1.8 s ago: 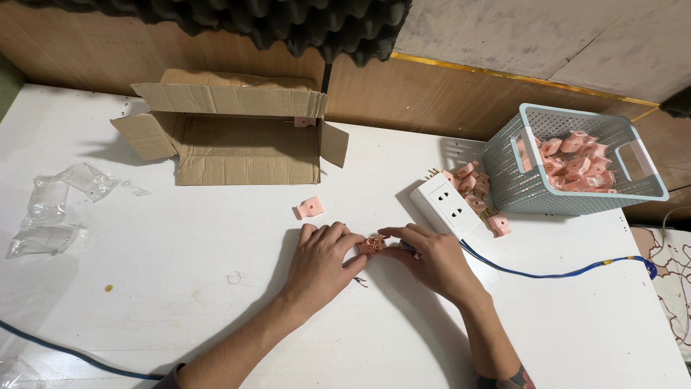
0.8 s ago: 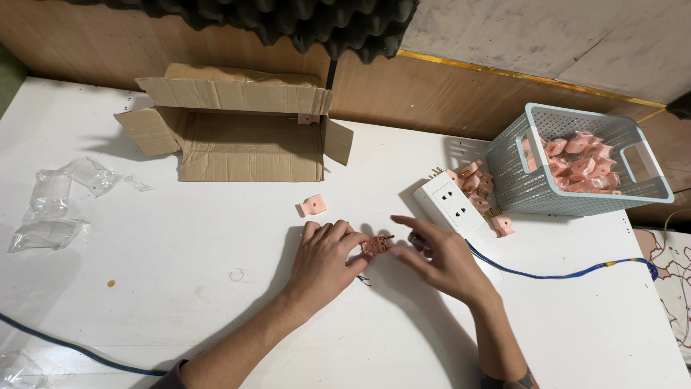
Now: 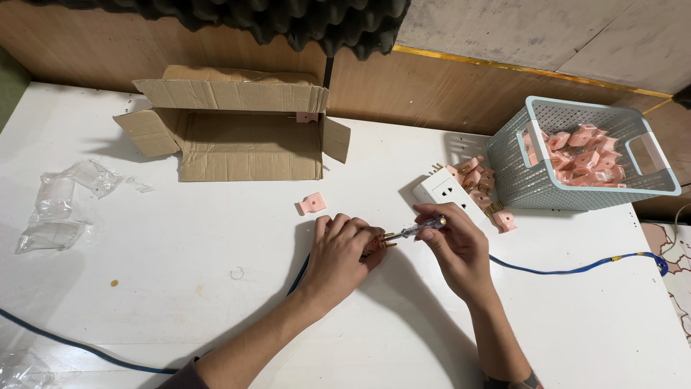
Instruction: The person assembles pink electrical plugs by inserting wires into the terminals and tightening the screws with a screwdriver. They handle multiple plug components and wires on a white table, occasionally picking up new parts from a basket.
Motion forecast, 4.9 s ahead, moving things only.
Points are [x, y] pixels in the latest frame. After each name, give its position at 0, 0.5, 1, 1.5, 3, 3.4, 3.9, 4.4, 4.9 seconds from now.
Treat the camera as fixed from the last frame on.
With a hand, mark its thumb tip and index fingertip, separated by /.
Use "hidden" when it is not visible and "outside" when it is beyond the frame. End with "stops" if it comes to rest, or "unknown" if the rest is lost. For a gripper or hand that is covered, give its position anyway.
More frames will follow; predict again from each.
pink plug body with brass pins: [377, 241] [376, 241] [376, 242] [375, 242] [376, 241] [375, 242] [374, 241] [389, 234] [406, 243]
clear-handled screwdriver: [416, 228] [415, 228] [412, 231] [409, 228] [409, 231] [414, 227] [439, 227] [440, 229] [432, 238]
dark blue cable with stripped ends: [167, 371] [168, 371] [166, 369] [167, 370] [168, 369] [169, 371] [247, 356] stops
left hand: [385, 250]/[380, 233] [386, 249]/[379, 233] [386, 250]/[379, 234] [386, 251]/[379, 235] [387, 251]/[380, 236] [391, 249]/[378, 220] [351, 224]/[345, 201] [322, 220]/[314, 189] [311, 212]/[314, 188]
right hand: [421, 228]/[417, 207] [419, 227]/[414, 206] [420, 233]/[420, 193] [427, 225]/[411, 213] [412, 232]/[426, 225] [425, 224]/[440, 219] [386, 253]/[386, 222] [397, 245]/[393, 225] [409, 249]/[402, 229]

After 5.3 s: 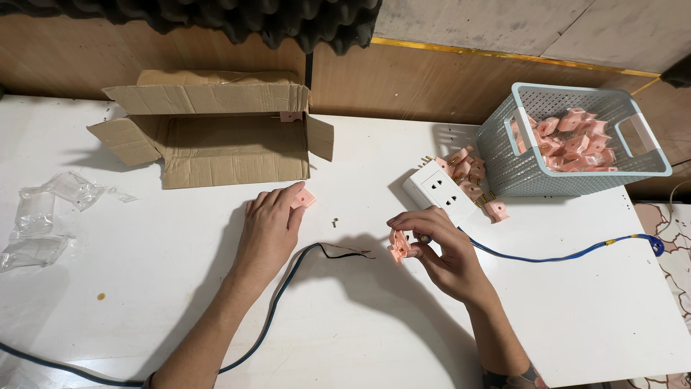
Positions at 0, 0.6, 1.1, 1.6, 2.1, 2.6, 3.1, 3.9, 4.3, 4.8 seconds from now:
pink plug body with brass pins: [398, 245] [398, 246] [400, 246] [394, 247] [378, 233] stops
pink plug cover: [303, 199] [305, 198] [305, 196] [302, 198] [301, 193] [355, 218] [367, 231] [371, 237] [368, 234] [372, 232]
clear-handled screwdriver: [425, 239] [425, 241] [426, 241] [424, 241] [419, 235] [408, 236] [404, 239] [410, 244] stops
left hand: [297, 209]/[300, 186] [300, 207]/[301, 180] [299, 205]/[299, 178] [300, 210]/[300, 180] [297, 203]/[293, 171] [351, 232]/[345, 189] [352, 245]/[359, 211] [366, 264]/[375, 232] [357, 249]/[371, 224] [365, 248]/[373, 230]
right hand: [400, 249]/[391, 228] [403, 253]/[393, 229] [405, 251]/[393, 229] [398, 253]/[391, 230] [386, 249]/[389, 220] [378, 245]/[380, 223] [377, 245]/[377, 217] [377, 247]/[377, 228] [379, 242]/[381, 229] [383, 239]/[383, 228]

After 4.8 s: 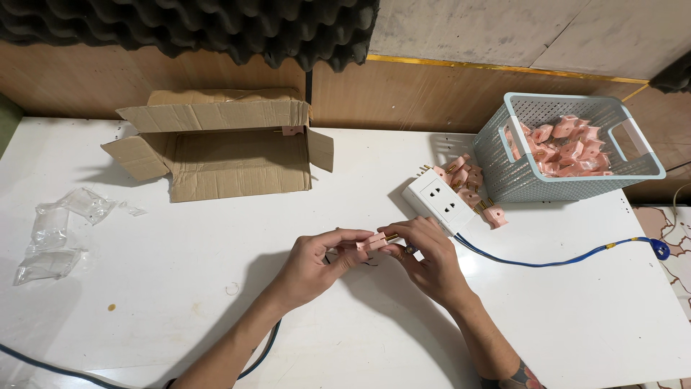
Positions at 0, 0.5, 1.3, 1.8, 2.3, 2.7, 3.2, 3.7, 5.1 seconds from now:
pink plug body with brass pins: [374, 243] [371, 239] [370, 245] [305, 184] [304, 185] [310, 186] [357, 245] [366, 249] [318, 198]
pink plug cover: [371, 239] [369, 236] [367, 243] [304, 186] [303, 187] [309, 187] [356, 243] [365, 245] [315, 198]
clear-handled screwdriver: [411, 249] [406, 246] [405, 245] [423, 231] [389, 219] [386, 218] [417, 230] [408, 236] [412, 219]
small metal nut: [337, 228] [337, 228] [337, 228] [337, 228] [337, 228] [335, 230] [381, 222] [364, 242] hidden
left hand: [364, 255]/[373, 237] [361, 244]/[372, 231] [371, 264]/[365, 243] [304, 197]/[304, 190] [305, 196]/[304, 187] [309, 198]/[309, 187] [344, 245]/[352, 237] [348, 250]/[357, 249] [318, 210]/[311, 192]
right hand: [382, 246]/[382, 234] [376, 245]/[377, 229] [374, 245]/[373, 230] [435, 225]/[412, 219] [344, 228]/[346, 226] [342, 230]/[344, 226] [386, 221]/[384, 219] [376, 242]/[372, 241] [373, 226]/[368, 219]

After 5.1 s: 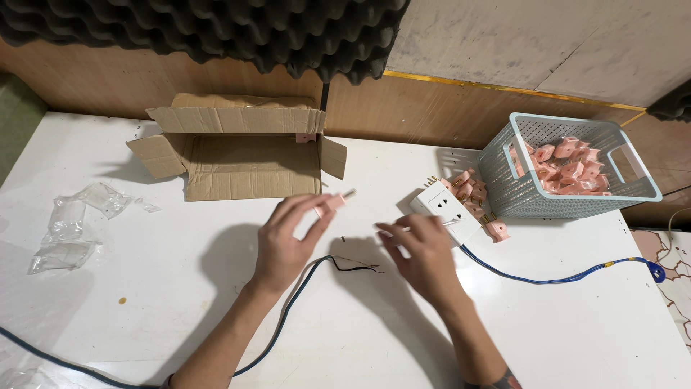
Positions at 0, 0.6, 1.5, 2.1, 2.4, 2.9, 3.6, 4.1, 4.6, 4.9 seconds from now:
pink plug body with brass pins: [333, 203] [326, 193] [357, 222] [364, 229] [365, 231] [336, 204] [334, 204] [337, 209] [363, 232] [363, 232]
pink plug cover: [330, 203] [325, 194] [356, 221] [363, 228] [364, 232] [334, 205] [333, 206] [336, 210] [362, 232] [362, 232]
clear-handled screwdriver: [421, 229] [395, 228] [388, 238] [398, 227] [404, 223] [391, 250] [385, 255] [382, 258] [396, 253] [396, 254]
small metal screw: [343, 240] [342, 239] [360, 230] [361, 238] [364, 239] [355, 254] [342, 275] [344, 268] [363, 240] [363, 240]
left hand: [332, 215]/[327, 197] [325, 204]/[323, 193] [356, 230]/[354, 219] [359, 235]/[359, 227] [358, 233]/[361, 229] [324, 206]/[329, 206] [324, 209]/[330, 209] [328, 212]/[334, 212] [365, 234]/[367, 229] [365, 234]/[366, 230]
right hand: [382, 233]/[379, 226] [346, 242]/[348, 240] [362, 232]/[366, 230] [358, 236]/[380, 221] [361, 245]/[384, 207] [364, 253]/[364, 249] [342, 276]/[352, 270] [346, 269]/[348, 267] [372, 243]/[370, 241] [372, 240]/[373, 239]

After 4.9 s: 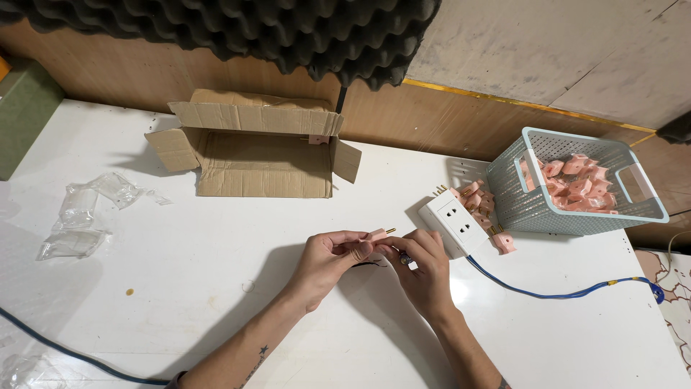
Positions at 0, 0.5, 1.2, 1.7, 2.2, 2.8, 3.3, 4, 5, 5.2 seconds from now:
pink plug body with brass pins: [376, 236] [375, 236] [369, 223] [362, 218] [364, 218] [358, 216] [342, 205] stops
pink plug cover: [375, 236] [374, 236] [368, 225] [361, 219] [363, 219] [357, 217] [341, 206] stops
clear-handled screwdriver: [407, 259] [403, 255] [464, 243] [413, 250] [412, 252] [402, 249] [391, 236] [391, 241] [385, 241] [382, 243]
small metal screw: [376, 244] [376, 244] [368, 226] [364, 222] [366, 223] [361, 222] hidden hidden hidden hidden
left hand: [379, 239]/[378, 234] [376, 241]/[373, 234] [360, 233]/[367, 233] [358, 229]/[362, 227] [361, 229]/[366, 221] [357, 228]/[357, 217] [342, 221]/[332, 204] stops
right hand: [383, 244]/[384, 243] [383, 243]/[386, 244] [467, 255]/[467, 227] [422, 266]/[424, 251] [417, 270]/[416, 252] [402, 261]/[416, 259] [400, 248]/[404, 235] [393, 253]/[402, 244] [387, 252]/[389, 246] [375, 259]/[395, 243]

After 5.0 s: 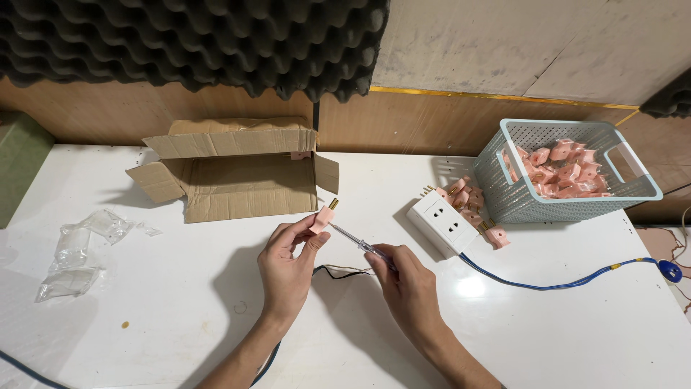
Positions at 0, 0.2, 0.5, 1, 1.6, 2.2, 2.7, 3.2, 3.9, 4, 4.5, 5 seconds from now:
right hand: [372, 259]/[374, 253] [363, 267]/[381, 249] [366, 262]/[371, 256] [370, 263]/[375, 252] [364, 265]/[374, 259] [368, 265]/[368, 249] [368, 264]/[371, 252] [369, 264]/[373, 254] [370, 266]/[375, 252] [371, 267]/[372, 254] [376, 264]/[372, 243] [357, 276]/[377, 256]

